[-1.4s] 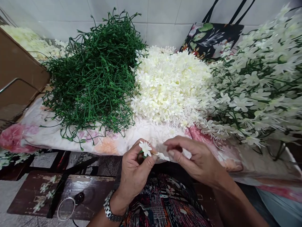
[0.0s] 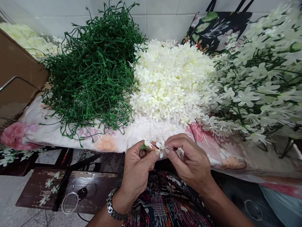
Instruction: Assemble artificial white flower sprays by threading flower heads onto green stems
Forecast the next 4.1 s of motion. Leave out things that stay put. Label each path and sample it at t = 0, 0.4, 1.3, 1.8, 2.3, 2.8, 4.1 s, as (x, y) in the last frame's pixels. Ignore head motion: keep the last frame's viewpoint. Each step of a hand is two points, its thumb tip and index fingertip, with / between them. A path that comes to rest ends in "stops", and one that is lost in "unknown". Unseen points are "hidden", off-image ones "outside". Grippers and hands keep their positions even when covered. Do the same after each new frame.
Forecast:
green stem with white flower: (145, 148) (146, 149) (151, 149) (151, 154) (154, 155) (155, 153) (151, 155)
white flower head: (161, 149) (163, 151) (163, 152) (169, 155) (166, 156) stops
left hand: (162, 150)/(155, 153) (162, 153)/(157, 152) (155, 153)/(155, 157) (157, 155)/(162, 152) (157, 154)/(163, 164) (158, 152)/(161, 167) (160, 153)/(164, 165)
right hand: (168, 147)/(167, 150) (167, 150)/(167, 153) (164, 152)/(164, 154) (169, 153)/(170, 157) (170, 154)/(163, 157) (169, 151)/(165, 156) (175, 156)/(169, 159)

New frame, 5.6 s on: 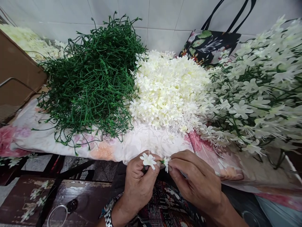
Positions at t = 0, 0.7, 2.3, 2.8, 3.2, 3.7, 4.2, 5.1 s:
green stem with white flower: (151, 162) (154, 163) outside outside outside outside hidden hidden
white flower head: hidden hidden (185, 128) (185, 128) (170, 139) (156, 145) (151, 151) (151, 154)
left hand: (158, 160)/(164, 169) (157, 161)/(164, 167) (156, 153)/(163, 154) (167, 138)/(173, 141) (169, 139)/(173, 142) (160, 144)/(155, 143) (154, 150)/(150, 145) (154, 152)/(151, 150)

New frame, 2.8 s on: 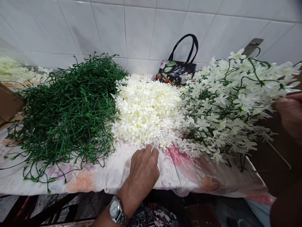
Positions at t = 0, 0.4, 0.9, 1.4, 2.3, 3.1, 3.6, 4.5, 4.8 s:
white flower head: (163, 145) (150, 159) (134, 169) (129, 176) (128, 180) (137, 183) (137, 183) (150, 166) (150, 167)
left hand: (149, 156)/(155, 159) (148, 160)/(152, 162) (136, 169)/(134, 167) (130, 175)/(129, 170) (130, 178)/(129, 175) (141, 183)/(138, 179) (139, 180)/(137, 185) (105, 155)/(112, 159) (108, 154)/(114, 157)

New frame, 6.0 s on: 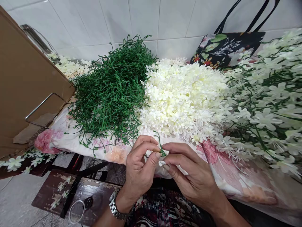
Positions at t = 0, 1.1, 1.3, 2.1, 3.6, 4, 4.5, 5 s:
white flower head: (162, 164) (185, 147) hidden hidden hidden hidden hidden hidden
thin green branched stem: (161, 149) (158, 153) (161, 156) (160, 167) (172, 174) (167, 166) (167, 171) (168, 171)
left hand: (158, 151)/(162, 155) (154, 155)/(157, 157) (157, 159)/(159, 161) (153, 167)/(158, 157) (116, 135)/(125, 133) (120, 135)/(128, 129) (152, 164)/(155, 172) (159, 174)/(166, 167)
right hand: (168, 163)/(163, 166) (198, 153)/(193, 144) (184, 167)/(180, 155) (158, 176)/(162, 177) (170, 178)/(163, 177) (170, 168)/(164, 160) (173, 172)/(168, 171) (170, 175)/(163, 177)

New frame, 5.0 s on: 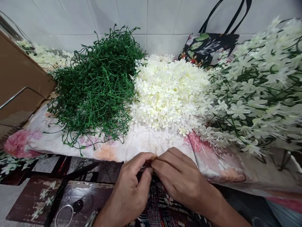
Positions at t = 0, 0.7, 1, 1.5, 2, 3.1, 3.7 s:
white flower head: hidden hidden hidden (164, 160) (160, 162) (161, 165) (160, 166)
thin green branched stem: (157, 162) (158, 162) (155, 156) (157, 158) (150, 158) (157, 166) (156, 170)
left hand: (149, 167)/(156, 160) (153, 157)/(156, 160) (156, 154)/(157, 153) (163, 158)/(164, 161) (159, 159)/(159, 164) (158, 165)/(161, 178) (154, 165)/(156, 180)
right hand: (159, 166)/(152, 169) (180, 140)/(177, 141) (181, 140)/(178, 145) (171, 158)/(168, 161) (164, 164)/(160, 160) (166, 165)/(165, 170) (163, 170)/(159, 168)

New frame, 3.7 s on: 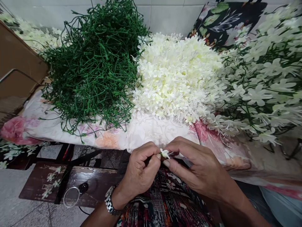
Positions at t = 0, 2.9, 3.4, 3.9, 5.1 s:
left hand: (159, 153)/(161, 167) (189, 146)/(183, 157) (188, 145)/(182, 154) stops
right hand: (168, 158)/(165, 156) (191, 147)/(190, 143) unknown

